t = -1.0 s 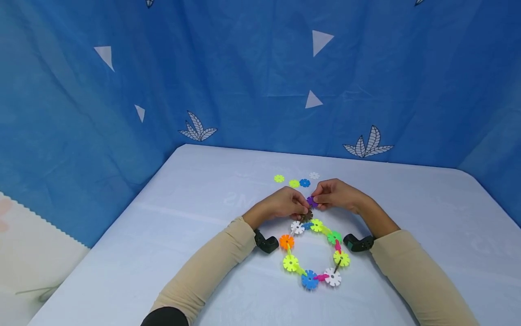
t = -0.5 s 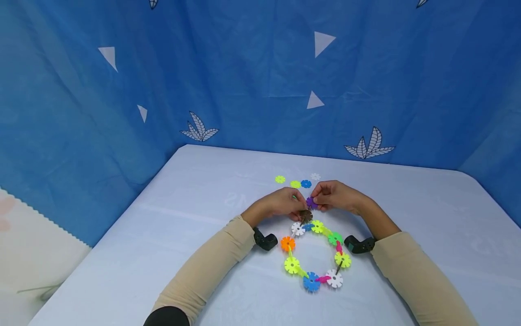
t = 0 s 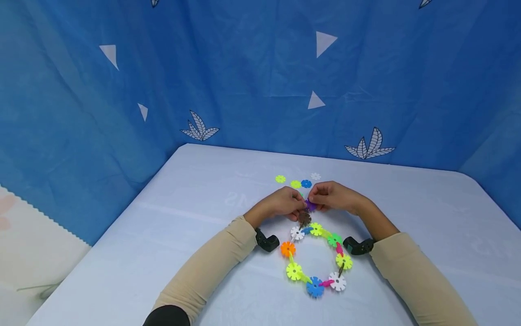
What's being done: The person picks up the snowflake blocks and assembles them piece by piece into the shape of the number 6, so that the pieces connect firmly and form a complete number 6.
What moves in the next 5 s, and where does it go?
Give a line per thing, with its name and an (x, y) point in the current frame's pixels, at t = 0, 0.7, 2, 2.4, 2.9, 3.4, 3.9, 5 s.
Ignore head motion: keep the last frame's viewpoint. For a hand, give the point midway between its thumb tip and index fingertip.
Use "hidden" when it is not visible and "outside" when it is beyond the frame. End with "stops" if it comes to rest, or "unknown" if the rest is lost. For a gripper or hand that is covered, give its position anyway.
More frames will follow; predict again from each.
green snowflake block: (304, 192) (302, 191) (316, 197) (320, 202) stops
right hand: (310, 202) (300, 193) (321, 199) (325, 203) (324, 202) (322, 205) (320, 204) (317, 178)

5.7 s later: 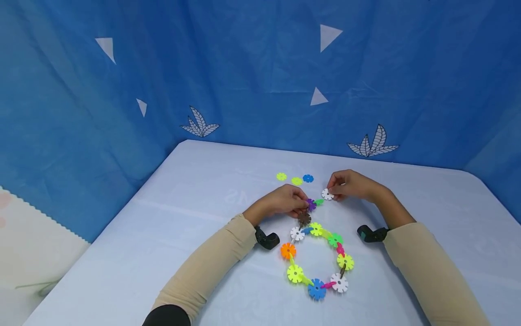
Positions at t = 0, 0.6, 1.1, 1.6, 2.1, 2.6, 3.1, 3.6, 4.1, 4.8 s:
blue snowflake block: (308, 178) (308, 178) (308, 178) (308, 178) (308, 178) (308, 178) (312, 179) (328, 190) (334, 203) (331, 202)
right hand: (330, 192) (328, 196) (326, 199) (324, 200) (324, 190) (311, 175) (314, 179) (333, 193) (341, 207) (335, 205)

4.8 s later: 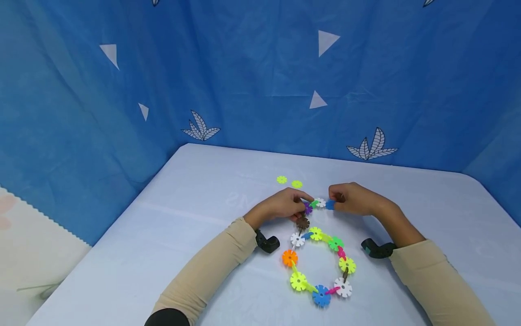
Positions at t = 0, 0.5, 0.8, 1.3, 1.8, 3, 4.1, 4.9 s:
purple snowflake block: (308, 208) (307, 208) (307, 208) (306, 210) (305, 211) (298, 213) stops
neon yellow snowflake block: (297, 184) (297, 184) (297, 184) (297, 184) (297, 184) (297, 184) (333, 202) (329, 206)
right hand: (334, 208) (333, 207) (332, 207) (330, 206) (328, 207) (303, 179) (334, 201) (331, 206)

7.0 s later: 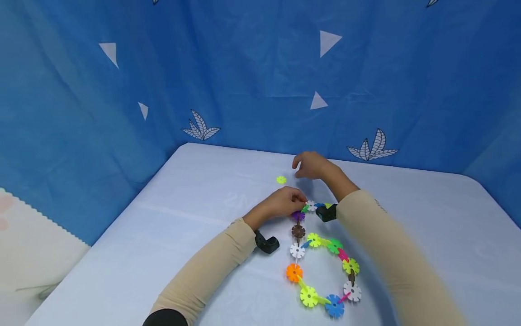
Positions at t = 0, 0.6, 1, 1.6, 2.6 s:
neon yellow snowflake block: (281, 180) (284, 182) (294, 175) (331, 194) (340, 209)
right hand: (294, 175) (287, 183) (299, 176) (332, 194) (344, 215)

